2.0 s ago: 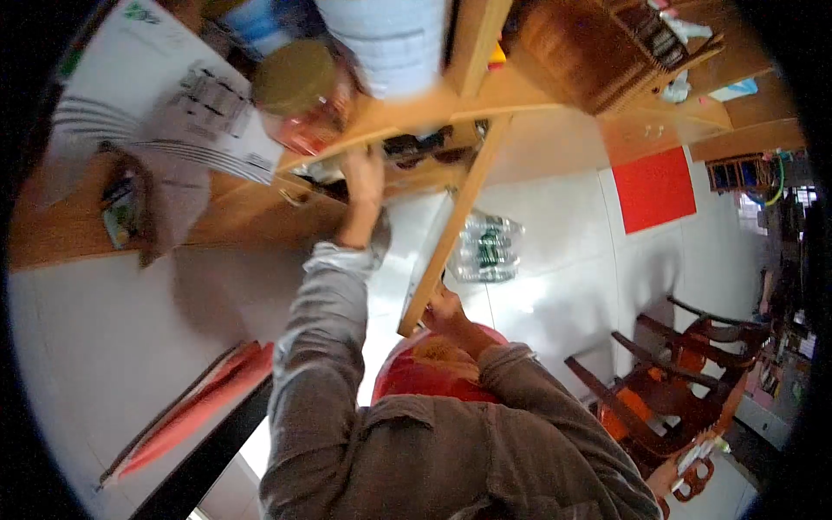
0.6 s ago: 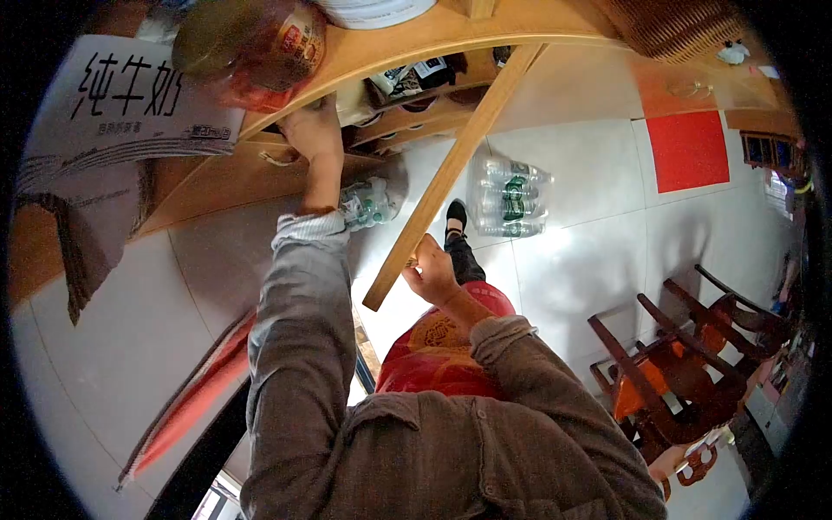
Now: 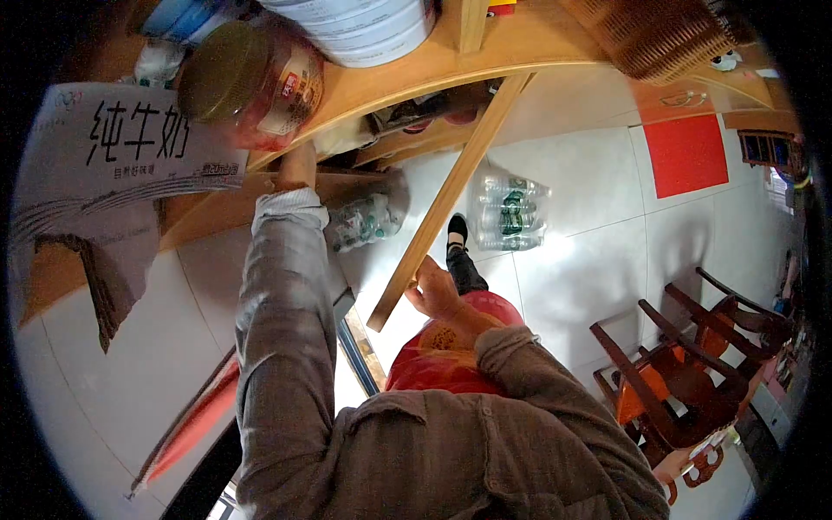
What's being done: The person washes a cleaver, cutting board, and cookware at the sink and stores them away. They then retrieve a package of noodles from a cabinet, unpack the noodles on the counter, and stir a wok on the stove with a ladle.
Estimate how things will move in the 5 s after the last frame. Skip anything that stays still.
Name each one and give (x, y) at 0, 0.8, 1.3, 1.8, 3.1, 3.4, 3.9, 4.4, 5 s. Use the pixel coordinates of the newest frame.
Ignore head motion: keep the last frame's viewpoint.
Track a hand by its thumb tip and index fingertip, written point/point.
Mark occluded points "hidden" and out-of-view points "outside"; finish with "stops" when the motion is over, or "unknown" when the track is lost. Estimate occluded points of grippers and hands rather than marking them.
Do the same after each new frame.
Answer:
plastic package of dried noodles: (341, 135) (357, 166) (328, 315) (326, 420) (296, 461) (267, 452) (212, 435) (172, 408) (130, 380)
wooden cabinet door: (447, 198) (445, 193) (456, 189) (435, 185) hidden hidden hidden hidden hidden
left hand: (316, 137)/(297, 134) (315, 137)/(313, 134) (310, 344)/(305, 335) (328, 438)/(322, 434) (312, 476)/(304, 475) (281, 464)/(272, 462) (214, 448)/(212, 447) (170, 419)/(169, 418) (129, 387)/(129, 387)
right hand: (410, 284)/(409, 268) (414, 285)/(410, 272) (412, 284)/(417, 275) (370, 266)/(375, 249) (279, 441)/(283, 449) (252, 436)/(257, 446) (203, 417)/(208, 425) (165, 391)/(173, 395) (133, 380)/(138, 377)

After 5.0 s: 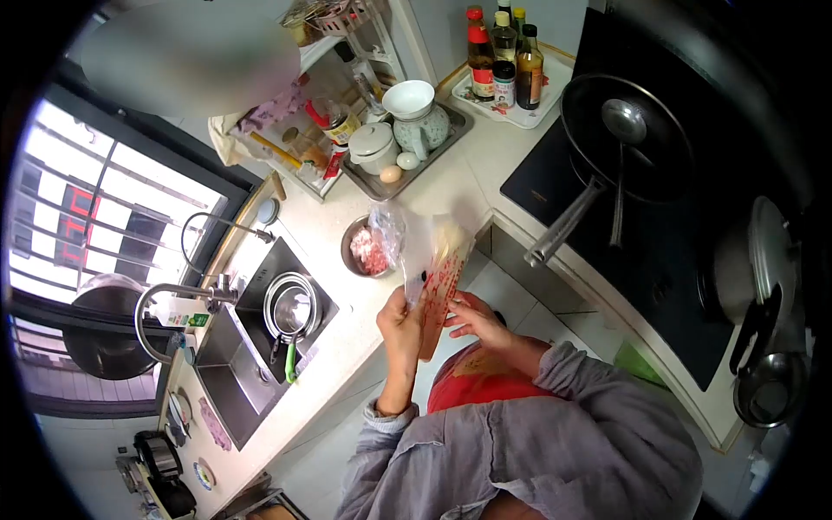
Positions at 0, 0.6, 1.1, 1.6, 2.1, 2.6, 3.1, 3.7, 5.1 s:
plastic package of dried noodles: (439, 283) (436, 196) (415, 206) (414, 214) (417, 211) (415, 219) (415, 217) (415, 216) (418, 227)
metal bowl of raw meat with plastic bag: (372, 246) (372, 246) (372, 246) (353, 228) (341, 219) stops
metal ladle: (621, 159) (621, 159) (621, 159) (621, 159) (621, 159) (621, 159) (621, 159) (621, 159) (639, 180)
left hand: (422, 294)/(418, 290) (435, 204)/(425, 201) (355, 265)/(333, 265) (344, 247)/(333, 246) (418, 232)/(407, 217) (361, 220)/(357, 216) (411, 230)/(402, 224) (418, 230)/(401, 225) (434, 272)/(436, 262)
right hand: (453, 300)/(446, 297) (443, 226)/(443, 222) (412, 213)/(428, 188) (435, 223)/(441, 199) (430, 220)/(435, 195) (432, 222)/(438, 198) (426, 227)/(435, 202) (410, 274)/(429, 248) (634, 247)/(651, 226)

